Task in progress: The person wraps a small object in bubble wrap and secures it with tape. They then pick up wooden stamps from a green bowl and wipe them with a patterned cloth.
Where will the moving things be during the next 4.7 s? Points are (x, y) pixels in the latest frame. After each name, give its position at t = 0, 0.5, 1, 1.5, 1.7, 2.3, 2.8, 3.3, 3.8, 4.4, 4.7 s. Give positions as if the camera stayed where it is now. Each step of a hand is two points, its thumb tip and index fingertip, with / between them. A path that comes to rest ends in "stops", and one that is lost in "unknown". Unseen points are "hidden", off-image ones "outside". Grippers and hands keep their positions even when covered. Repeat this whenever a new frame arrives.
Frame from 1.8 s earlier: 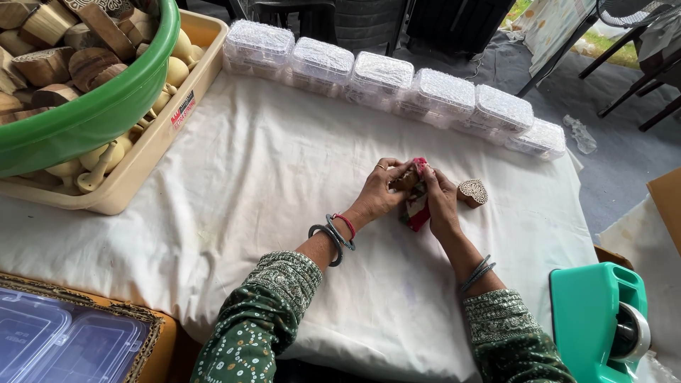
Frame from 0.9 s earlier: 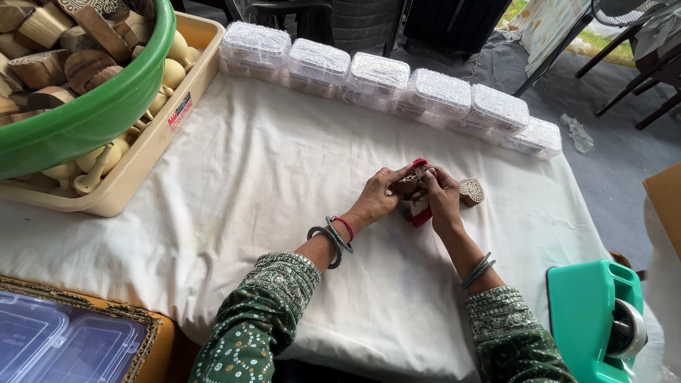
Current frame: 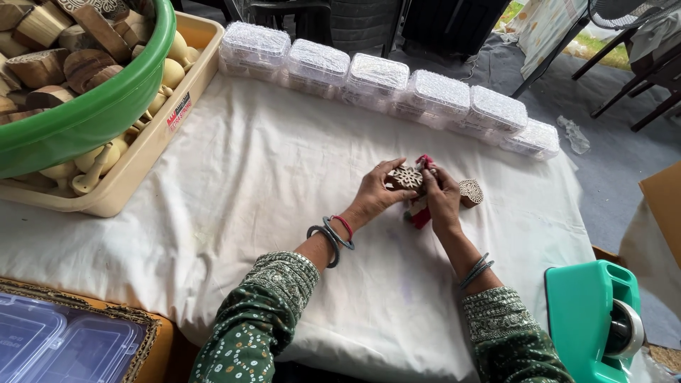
wooden stamp with floral carving: (404, 179) (390, 187) (392, 185) (401, 175) (401, 174) (399, 172) (395, 180) hidden hidden hidden hidden
red and cream patterned cloth: (420, 204) (400, 178) (401, 174) (416, 196) (418, 198) (419, 189) (407, 176) (399, 179) (400, 177) (405, 180) (402, 183)
left hand: (414, 192)/(404, 157) (400, 190)/(386, 142) (403, 191)/(392, 144) (406, 187)/(404, 153) (410, 189)/(405, 154) (398, 174)/(402, 167) (399, 188)/(392, 145) (395, 192)/(391, 143) (393, 194)/(388, 142) (397, 186)/(396, 145) (396, 189)/(390, 141)
right hand: (426, 170)/(421, 164) (399, 190)/(397, 176) (405, 184)/(402, 171) (425, 166)/(415, 163) (421, 170)/(412, 166) (413, 173)/(419, 171) (408, 184)/(410, 170) (401, 194)/(398, 177) (400, 197)/(395, 179) (411, 185)/(410, 167) (409, 189)/(405, 168)

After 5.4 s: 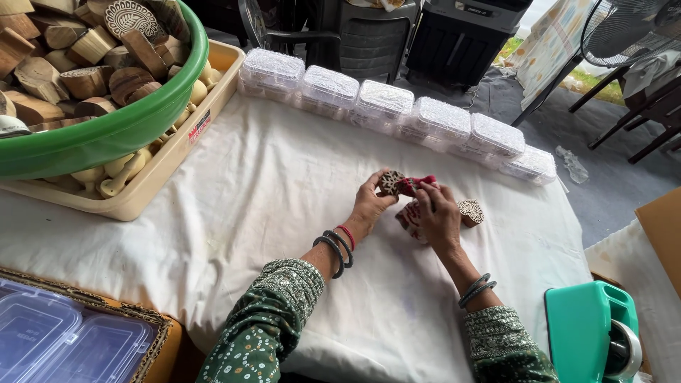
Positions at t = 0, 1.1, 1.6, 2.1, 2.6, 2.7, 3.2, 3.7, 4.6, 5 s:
wooden stamp with floral carving: (389, 184) (401, 197) (404, 202) (395, 190) (405, 188) (408, 188) (409, 189) (415, 192) (414, 188) (413, 197)
red and cream patterned cloth: (412, 209) (418, 219) (414, 218) (413, 220) (414, 219) (415, 220) (416, 220) (413, 226) stops
left hand: (397, 194)/(388, 168) (408, 211)/(402, 186) (404, 214)/(408, 192) (408, 204)/(397, 182) (412, 194)/(406, 181) (415, 197)/(408, 179) (417, 200)/(399, 175) (421, 206)/(411, 181) (414, 203)/(411, 171) (417, 209)/(417, 179)
right hand: (418, 196)/(419, 185) (418, 202)/(415, 196) (416, 203)/(413, 191) (413, 202)/(411, 193) (425, 193)/(423, 184) stops

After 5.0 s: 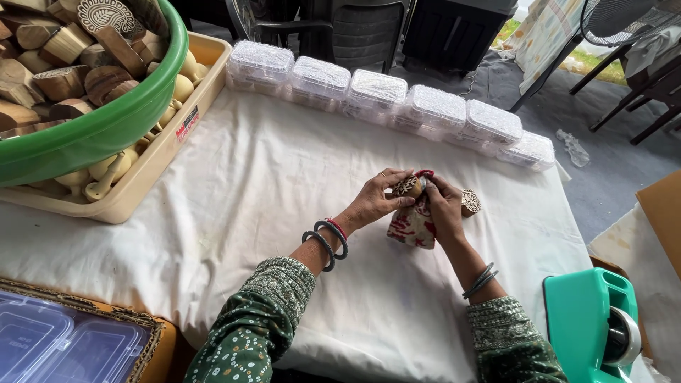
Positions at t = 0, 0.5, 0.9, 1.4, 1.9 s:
wooden stamp with floral carving: (410, 187) (407, 188) (393, 170) (385, 171) (388, 173)
red and cream patterned cloth: (413, 220) (412, 221) (402, 225) (414, 199) (412, 207)
left hand: (414, 200)/(413, 169) (411, 200)/(414, 172) (400, 185)/(398, 155) (396, 185)/(387, 156) (396, 188)/(386, 151)
right hand: (427, 182)/(420, 174) (427, 181)/(419, 174) (410, 190)/(400, 188) (435, 183)/(435, 163) (421, 210)/(420, 187)

